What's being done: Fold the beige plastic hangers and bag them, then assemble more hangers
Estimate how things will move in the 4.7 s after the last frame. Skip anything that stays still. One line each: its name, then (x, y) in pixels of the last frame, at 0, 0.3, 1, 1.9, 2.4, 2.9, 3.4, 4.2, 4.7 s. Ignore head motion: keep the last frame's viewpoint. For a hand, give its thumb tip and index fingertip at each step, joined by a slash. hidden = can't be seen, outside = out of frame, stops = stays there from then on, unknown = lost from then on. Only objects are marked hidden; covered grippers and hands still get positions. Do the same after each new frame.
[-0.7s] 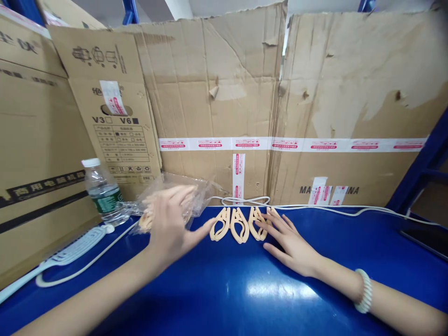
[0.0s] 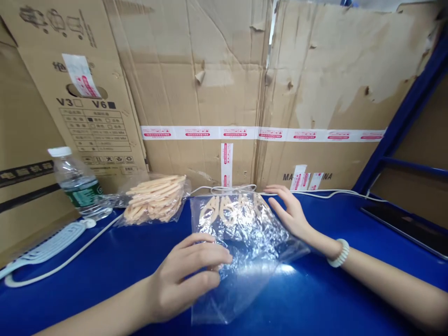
beige folding hanger: (262, 208) (262, 208) (262, 208) (262, 208) (263, 208) (288, 226) (332, 281) (250, 319) (257, 261)
clear plastic bag: (238, 252) (237, 251) (231, 248) (235, 274) (245, 274) (243, 266) (243, 277) (236, 271) (235, 274)
left hand: (213, 267)/(221, 279) (214, 265)/(221, 282) (219, 268)/(219, 285) (228, 276)/(230, 269) (229, 280)/(237, 287) (230, 284)/(247, 282) (230, 283)/(250, 278) (233, 287)/(252, 268) (232, 290)/(255, 273)
right hand: (271, 198)/(264, 193) (259, 231)/(248, 225) (252, 253)/(247, 248) (253, 257)/(253, 262) (272, 205)/(254, 200) (309, 227)/(292, 223) (381, 292)/(376, 290) outside (258, 311)/(258, 302)

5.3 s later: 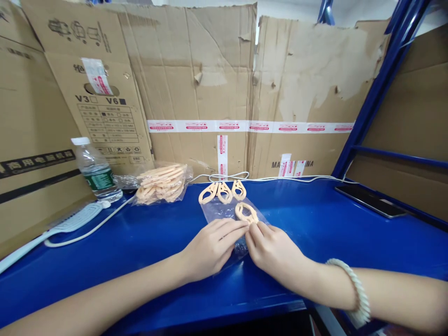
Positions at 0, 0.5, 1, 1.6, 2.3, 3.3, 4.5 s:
beige folding hanger: (247, 215) (257, 225) (247, 220) (238, 221) stops
beige folding hanger: (239, 190) (239, 190) (239, 190) (239, 190) (260, 197) (232, 246) (205, 233)
clear plastic bag: (231, 226) (236, 238) (231, 236) (235, 242) (232, 245) (228, 244) (228, 246)
left hand: (233, 243)/(250, 229) (249, 275)/(271, 254) (247, 272)/(262, 266) (229, 261)/(242, 264) (222, 284)/(235, 263) (219, 283)/(230, 253) (216, 284)/(227, 253)
right hand: (256, 236)/(250, 235) (276, 245)/(275, 255) (261, 234)/(252, 227) (252, 213)/(251, 213) (273, 200)/(264, 197) (247, 274)/(247, 280) (234, 188)/(224, 193)

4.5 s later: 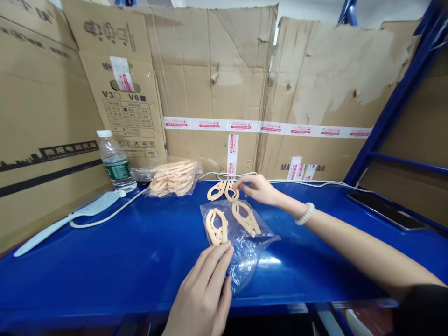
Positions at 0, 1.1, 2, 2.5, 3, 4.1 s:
beige folding hanger: (232, 191) (288, 233) (243, 213) stops
beige folding hanger: (217, 190) (217, 190) (217, 190) (215, 190) (222, 188) (239, 236)
clear plastic bag: (237, 240) (233, 240) (235, 237) (236, 237) (236, 237) (232, 232)
left hand: (224, 274)/(236, 247) (221, 274)/(237, 241) (222, 274)/(239, 243) (218, 271)/(233, 244) (218, 272)/(230, 262) (218, 269)/(227, 243)
right hand: (243, 186)/(233, 190) (319, 233)/(308, 222) (256, 229)/(254, 227) (231, 189)/(214, 184) (232, 187)/(227, 190) (247, 272)/(237, 255)

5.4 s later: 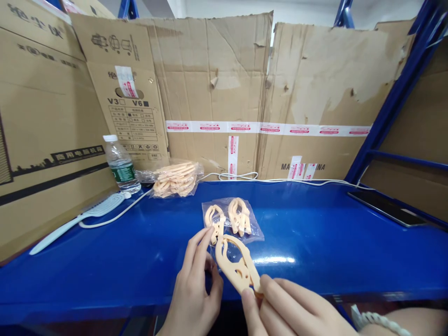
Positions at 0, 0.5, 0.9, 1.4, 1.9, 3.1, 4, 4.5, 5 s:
beige folding hanger: (239, 219) (239, 219) (239, 219) (242, 218) (246, 229) (243, 227) hidden hidden hidden
beige folding hanger: (215, 221) (215, 221) (215, 221) (214, 219) (215, 232) (215, 229) hidden hidden hidden
beige folding hanger: (239, 216) (239, 216) (239, 216) (242, 215) (246, 225) (243, 223) hidden hidden (253, 216)
beige folding hanger: (238, 266) (217, 226) (211, 216) (213, 216) (213, 228) (214, 226) hidden hidden (278, 219)
clear plastic bag: (231, 229) (231, 227) (229, 231) (229, 224) (231, 235) (227, 234) (256, 215) (257, 211) (262, 218)
left hand: (216, 260)/(216, 229) (213, 262)/(214, 231) (209, 268)/(213, 238) (207, 249)/(210, 251) (205, 246)/(205, 245) (195, 282)/(205, 256) (331, 267)/(308, 240) (297, 217)/(290, 214) (241, 187)/(248, 187)
right hand: (248, 292)/(240, 294) (213, 255)/(213, 251) (269, 233)/(251, 227) (259, 229)/(261, 236) (256, 229)/(264, 237) (269, 249)/(266, 248) (246, 193)/(245, 188) (254, 183)/(240, 180) (278, 189)/(270, 189)

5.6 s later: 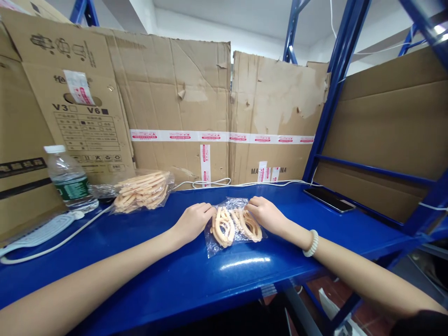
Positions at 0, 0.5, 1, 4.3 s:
clear plastic bag: (234, 227) (236, 225) (266, 206) (277, 189)
clear bag packed with beige hangers: (141, 185) (141, 185) (141, 185) (153, 170)
left hand: (209, 214)/(213, 219) (230, 245)/(226, 217) (275, 219)/(265, 199) (152, 161)/(150, 165)
right hand: (247, 211)/(249, 214) (245, 220)/(248, 226) (277, 211)/(277, 199) (168, 161)/(168, 164)

